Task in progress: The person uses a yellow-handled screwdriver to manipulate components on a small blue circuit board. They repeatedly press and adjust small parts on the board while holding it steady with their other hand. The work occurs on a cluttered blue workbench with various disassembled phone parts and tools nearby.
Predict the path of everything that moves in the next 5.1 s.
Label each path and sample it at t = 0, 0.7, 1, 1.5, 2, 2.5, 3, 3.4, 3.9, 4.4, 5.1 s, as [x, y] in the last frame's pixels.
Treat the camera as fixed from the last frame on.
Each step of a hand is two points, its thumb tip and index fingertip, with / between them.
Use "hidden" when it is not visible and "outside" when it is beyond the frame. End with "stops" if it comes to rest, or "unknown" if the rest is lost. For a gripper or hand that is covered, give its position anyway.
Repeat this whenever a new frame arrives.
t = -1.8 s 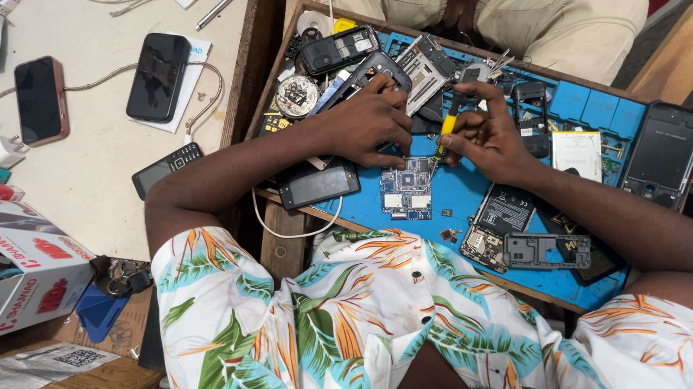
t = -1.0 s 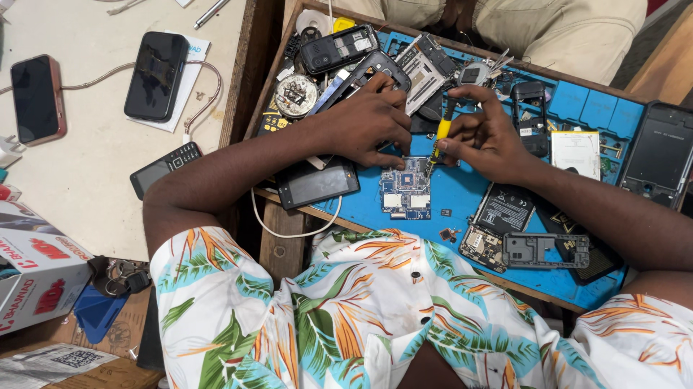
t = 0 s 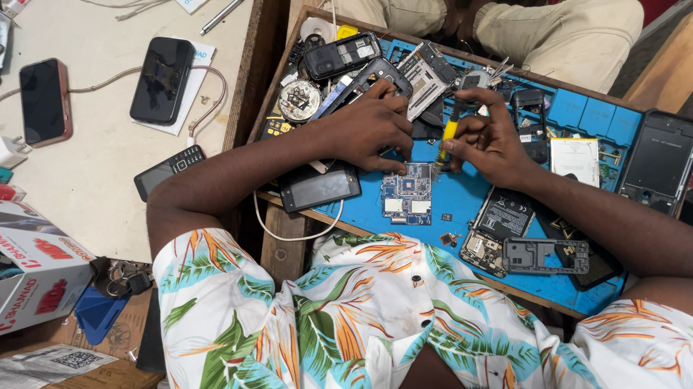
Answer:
yellow-handled screwdriver: [449, 131] [445, 130] [447, 130] [446, 131] [448, 133] [447, 133] [449, 131] [443, 128] [437, 140] [432, 181] [434, 171]
right hand: [450, 146]/[458, 96] [448, 144]/[455, 94] [447, 146]/[454, 95] [446, 146]/[453, 95] [445, 151]/[458, 99] [445, 149]/[458, 100] [445, 147]/[457, 98] [446, 145]/[454, 91] [436, 181]/[445, 104] [430, 191]/[442, 174] [431, 187]/[444, 159]

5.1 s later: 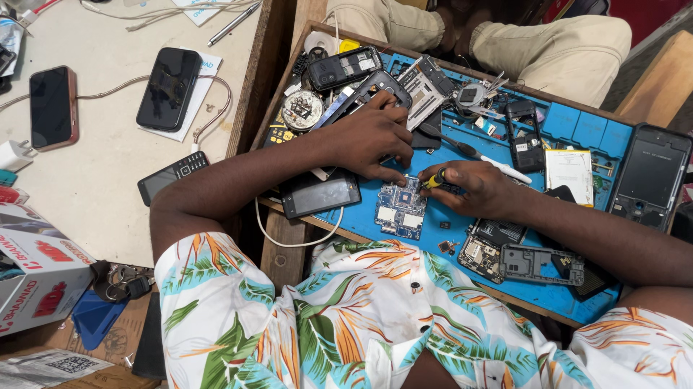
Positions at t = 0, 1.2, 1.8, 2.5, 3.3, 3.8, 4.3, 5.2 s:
yellow-handled screwdriver: [434, 180] [433, 175] [433, 175] [435, 171] [437, 167] [437, 161] [435, 173] [440, 176]
right hand: [430, 196]/[445, 168] [430, 190]/[445, 159] [430, 188]/[443, 159] [426, 188]/[446, 159] [426, 188]/[442, 155] [428, 185]/[442, 145] [433, 193]/[443, 162] [439, 191]/[450, 166]

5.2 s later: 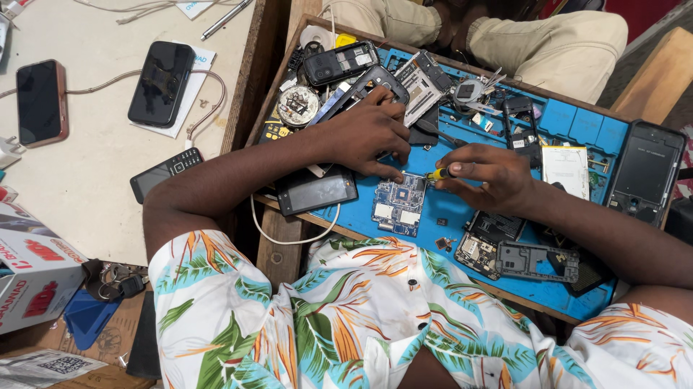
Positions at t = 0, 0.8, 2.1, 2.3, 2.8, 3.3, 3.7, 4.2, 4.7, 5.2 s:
yellow-handled screwdriver: [440, 174] [438, 174] [439, 179] [439, 176] [432, 188] [434, 192] [433, 193] [439, 182] stops
right hand: [437, 190]/[450, 164] [442, 186]/[451, 165] [442, 191]/[455, 167] [444, 192]/[455, 167] [434, 203]/[444, 178] [443, 205]/[445, 183] [441, 205]/[443, 183] [439, 194]/[451, 170] [441, 196]/[449, 172] [439, 190]/[451, 174]

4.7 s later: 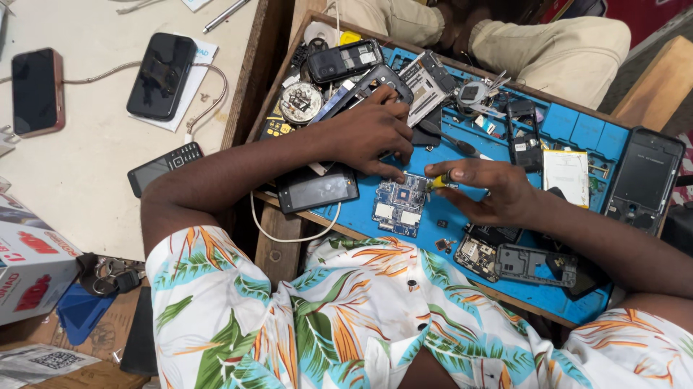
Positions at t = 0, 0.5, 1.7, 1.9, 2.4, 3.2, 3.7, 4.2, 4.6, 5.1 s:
yellow-handled screwdriver: [440, 182] [443, 179] [448, 158] [449, 166] [452, 155] [468, 152] [451, 173] [446, 169] [439, 169] [438, 171]
left hand: [398, 186]/[398, 162] [399, 185]/[398, 164] [400, 186]/[398, 164] [399, 186]/[397, 164] [401, 187]/[398, 166] [406, 191]/[402, 169] [403, 192]/[405, 171] [402, 195]/[402, 177] [400, 193]/[404, 180] [395, 196]/[405, 184]
right hand: [443, 195]/[454, 171] [441, 189]/[456, 173] [453, 172]/[475, 137] [452, 179]/[476, 144] [456, 168]/[475, 132] [466, 166]/[494, 134] [456, 180]/[472, 146] [451, 176]/[464, 151] [440, 181]/[446, 160] [440, 177]/[455, 151]

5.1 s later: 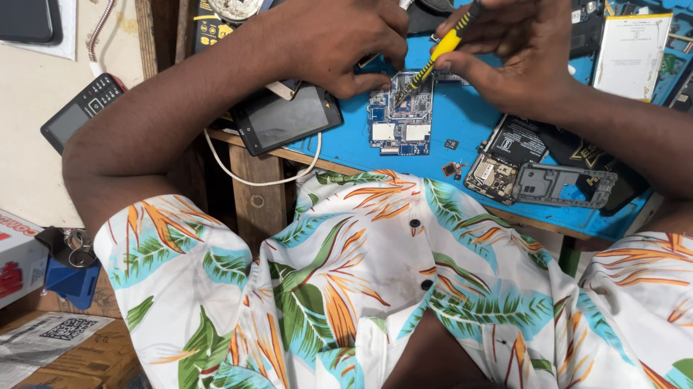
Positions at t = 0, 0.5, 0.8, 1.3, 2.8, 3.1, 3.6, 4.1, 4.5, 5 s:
yellow-handled screwdriver: [446, 44] [449, 37] [444, 46] [448, 43] [446, 54] [461, 23] [446, 54] [471, 17] [461, 33] [441, 60]
right hand: [449, 56]/[478, 0] [452, 58]/[469, 18] [452, 62]/[481, 19] [452, 61]/[484, 9] [450, 64]/[470, 13] [461, 47]/[467, 15] [456, 67]/[470, 13] [476, 40]/[480, 18] [462, 51]/[464, 27] [451, 72]/[461, 16]

